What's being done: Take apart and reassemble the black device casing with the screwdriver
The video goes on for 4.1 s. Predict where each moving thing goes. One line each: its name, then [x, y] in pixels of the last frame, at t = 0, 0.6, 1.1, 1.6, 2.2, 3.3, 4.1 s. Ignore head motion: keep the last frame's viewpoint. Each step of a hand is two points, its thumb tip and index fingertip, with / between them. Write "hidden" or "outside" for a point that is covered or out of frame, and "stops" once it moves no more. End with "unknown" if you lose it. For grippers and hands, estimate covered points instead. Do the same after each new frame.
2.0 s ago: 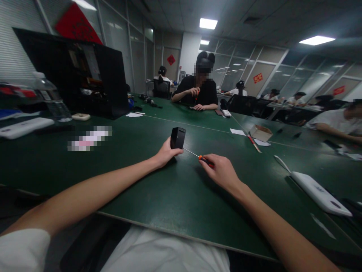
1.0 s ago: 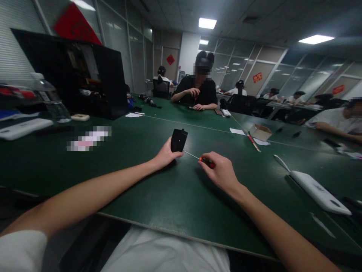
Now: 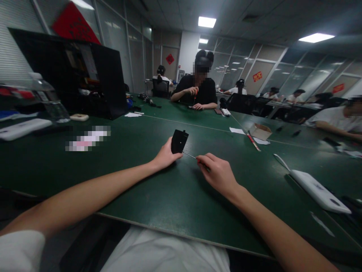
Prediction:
left hand: [183, 154]/[180, 140] [183, 155]/[180, 141] [184, 153]/[179, 141] [183, 146]/[182, 144] stops
right hand: [201, 164]/[196, 160] [200, 164]/[196, 157] [200, 163]/[197, 158] [202, 159]/[199, 153] [201, 160]/[199, 154] [201, 160]/[201, 152] [203, 159]/[201, 151]

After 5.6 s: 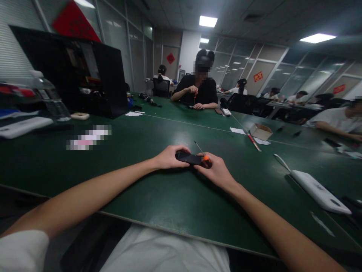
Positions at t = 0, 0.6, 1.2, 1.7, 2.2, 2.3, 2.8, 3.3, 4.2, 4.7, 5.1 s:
black device casing with green circuit board: [188, 159] [190, 162] [188, 163] [189, 164] [188, 163] [188, 164] [188, 163] [187, 163] [190, 165] stops
orange and black screwdriver: [206, 159] [212, 155] [216, 157] [219, 158] [215, 160] [214, 161] [210, 161] [212, 161] [202, 161] stops
left hand: [189, 165]/[191, 154] [192, 164]/[193, 156] [190, 165]/[190, 157] [191, 167]/[192, 158] [190, 166]/[191, 157] [190, 166]/[191, 157] [192, 166]/[192, 157] [191, 165]/[191, 156] [193, 168]/[195, 159] [194, 172]/[197, 162] [194, 171]/[197, 161]
right hand: [196, 166]/[196, 160] [205, 157]/[215, 162] [211, 159]/[223, 159] [215, 158]/[228, 159] [210, 157]/[220, 168] [210, 158]/[219, 168] [204, 160]/[214, 168] [208, 159]/[215, 168] [202, 163]/[200, 160] stops

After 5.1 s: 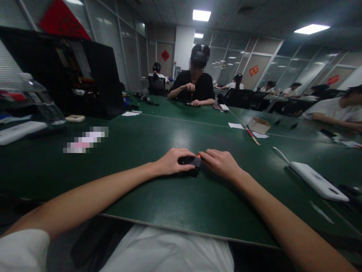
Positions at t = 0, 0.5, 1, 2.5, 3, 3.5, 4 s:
black device casing with green circuit board: [191, 164] [191, 163] [191, 163] [190, 157] [212, 151] [211, 157] [213, 152]
flat black casing cover: [191, 161] [191, 160] [191, 160] [178, 138] [184, 141] [182, 141] [185, 142]
left hand: [195, 168]/[198, 158] [193, 168]/[197, 156] [193, 168]/[196, 157] [178, 133]/[184, 137] [183, 137]/[191, 137] [180, 136]/[191, 139] [183, 141]/[192, 143]
right hand: [203, 159]/[199, 156] [203, 158]/[198, 155] [201, 161]/[199, 159] [200, 158]/[198, 151] [216, 139]/[205, 143] [212, 145]/[203, 147] [217, 145]/[208, 141]

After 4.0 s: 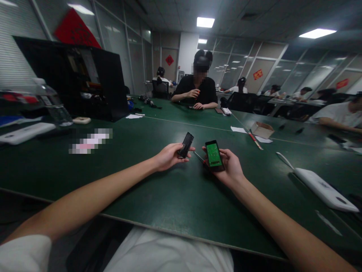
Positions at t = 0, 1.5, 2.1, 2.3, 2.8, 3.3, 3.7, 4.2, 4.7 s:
black device casing with green circuit board: [214, 156] [207, 154] [205, 155] [205, 155] [205, 154] [203, 153] [200, 159] [194, 165] [193, 167]
flat black casing cover: [186, 146] [196, 153] [196, 154] [197, 154] [197, 154] [195, 153] [196, 159] [193, 165] [193, 167]
left hand: [184, 145]/[192, 147] [199, 159]/[198, 152] [200, 161]/[198, 151] [201, 161]/[198, 150] [201, 161]/[200, 148] [204, 165]/[200, 142] [199, 157]/[198, 147] [199, 155]/[198, 150] [198, 155]/[201, 151]
right hand: [218, 149]/[209, 145] [208, 149]/[210, 141] [204, 151]/[210, 141] [204, 151]/[210, 140] [203, 151]/[210, 139] [198, 154]/[205, 140] [202, 152]/[200, 145] [198, 155]/[194, 151] [197, 157]/[193, 151]

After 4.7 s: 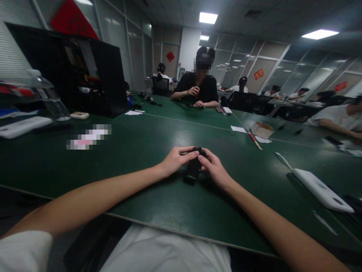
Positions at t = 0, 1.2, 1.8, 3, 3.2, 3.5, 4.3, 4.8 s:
black device casing with green circuit board: [194, 165] [203, 155] [196, 164] [186, 170] [186, 170] [187, 170] [190, 171] [190, 166]
left hand: [199, 154]/[202, 150] [194, 161]/[204, 154] [197, 160]/[203, 161] [196, 170]/[199, 168] [196, 168]/[200, 169] [199, 171]/[200, 169] [203, 168]/[201, 167] [201, 162]/[198, 163]
right hand: [198, 156]/[194, 150] [210, 147]/[205, 149] [201, 155]/[200, 156] [191, 160]/[191, 161] [191, 159]/[193, 163] [191, 158]/[194, 162] [194, 153]/[196, 161] [202, 163]/[204, 160]

